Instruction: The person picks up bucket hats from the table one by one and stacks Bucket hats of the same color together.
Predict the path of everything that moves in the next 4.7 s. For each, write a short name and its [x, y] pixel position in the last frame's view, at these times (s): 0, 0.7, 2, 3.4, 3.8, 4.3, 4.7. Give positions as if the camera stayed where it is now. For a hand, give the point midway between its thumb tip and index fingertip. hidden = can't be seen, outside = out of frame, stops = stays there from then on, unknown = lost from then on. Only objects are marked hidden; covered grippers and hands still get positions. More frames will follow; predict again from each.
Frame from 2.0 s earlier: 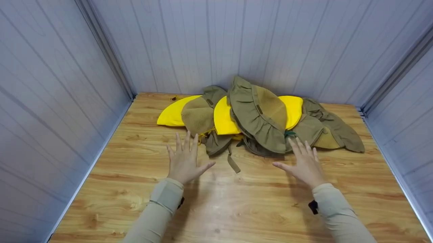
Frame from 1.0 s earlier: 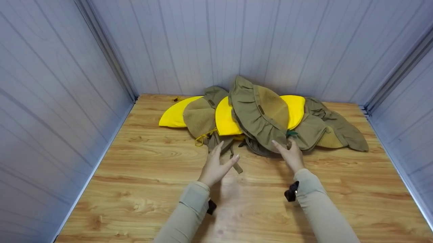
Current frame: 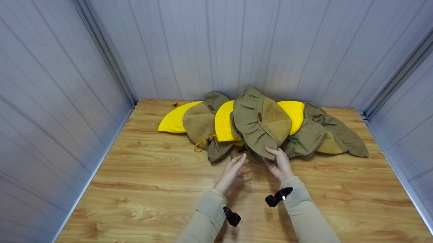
khaki bucket hat with knit crown: [260, 123] [262, 131] [247, 133] [247, 140] [248, 139] [249, 142] [247, 149]
left hand: [242, 154] [243, 139] [231, 143] [223, 141] [214, 138] [215, 133] [194, 128]
right hand: [266, 145] [269, 157] [276, 155] [270, 157] [272, 159] [275, 160] [276, 164]

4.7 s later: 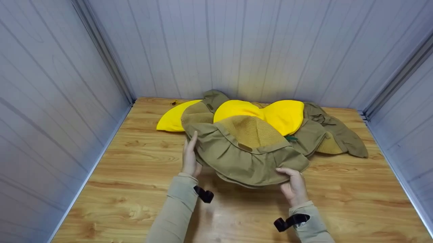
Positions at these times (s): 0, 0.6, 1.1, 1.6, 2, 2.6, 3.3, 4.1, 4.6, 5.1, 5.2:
khaki bucket hat with knit crown: [246, 149] [244, 158] [227, 178] [207, 200] [203, 201] [202, 201] [200, 202] stops
left hand: [193, 127] [194, 138] [175, 162] [152, 188] [148, 189] [148, 190] [146, 189] [192, 181] [197, 187] unknown
right hand: [276, 164] [280, 159] [270, 174] [249, 195] [246, 195] [243, 199] [241, 199] [217, 197] stops

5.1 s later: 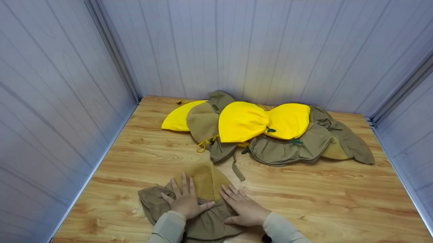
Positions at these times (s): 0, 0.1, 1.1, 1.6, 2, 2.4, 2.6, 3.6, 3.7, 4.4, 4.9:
yellow bucket hat with green sprout: [242, 122] [242, 122] [242, 122] [242, 121] [244, 121] [248, 129] [249, 130] [254, 139] [254, 140] [254, 133] [251, 128]
right hand: [219, 203] [220, 201] [246, 139] [243, 134] [249, 132] [259, 133] [260, 134] [268, 143] [269, 144] [278, 142] [282, 139]

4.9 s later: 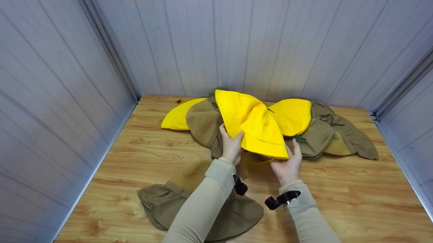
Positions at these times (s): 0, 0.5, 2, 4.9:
yellow bucket hat with green sprout: [252, 126] [254, 126] [268, 140] [309, 202]
left hand: [234, 125] [238, 128] [226, 125] [266, 196]
right hand: [284, 136] [281, 135] [291, 148] [338, 196]

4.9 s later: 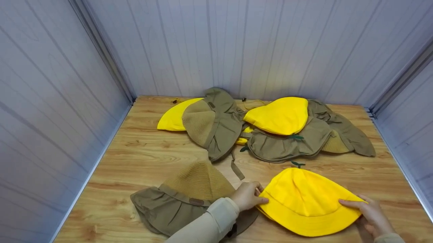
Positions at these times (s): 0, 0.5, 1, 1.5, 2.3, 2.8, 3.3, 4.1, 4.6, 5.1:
yellow bucket hat with green sprout: [307, 201] [306, 203] [305, 204] [304, 206] [300, 207] stops
left hand: [264, 197] [260, 196] [260, 198] [259, 199] [260, 199] [260, 199] [259, 199] [259, 199] [262, 194] [251, 135]
right hand: [336, 194] [334, 199] [333, 199] [331, 198] [294, 133] [281, 129] [279, 128] unknown

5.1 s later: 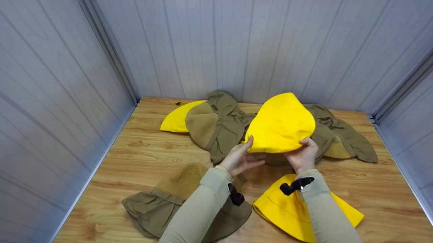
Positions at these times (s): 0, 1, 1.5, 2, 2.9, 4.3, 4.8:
yellow bucket hat with green sprout: [281, 126] [274, 137] [265, 134] [265, 137] [266, 143] [269, 139] [275, 143]
left hand: [254, 138] [255, 143] [251, 143] [255, 142] [241, 130] [248, 143] [249, 143]

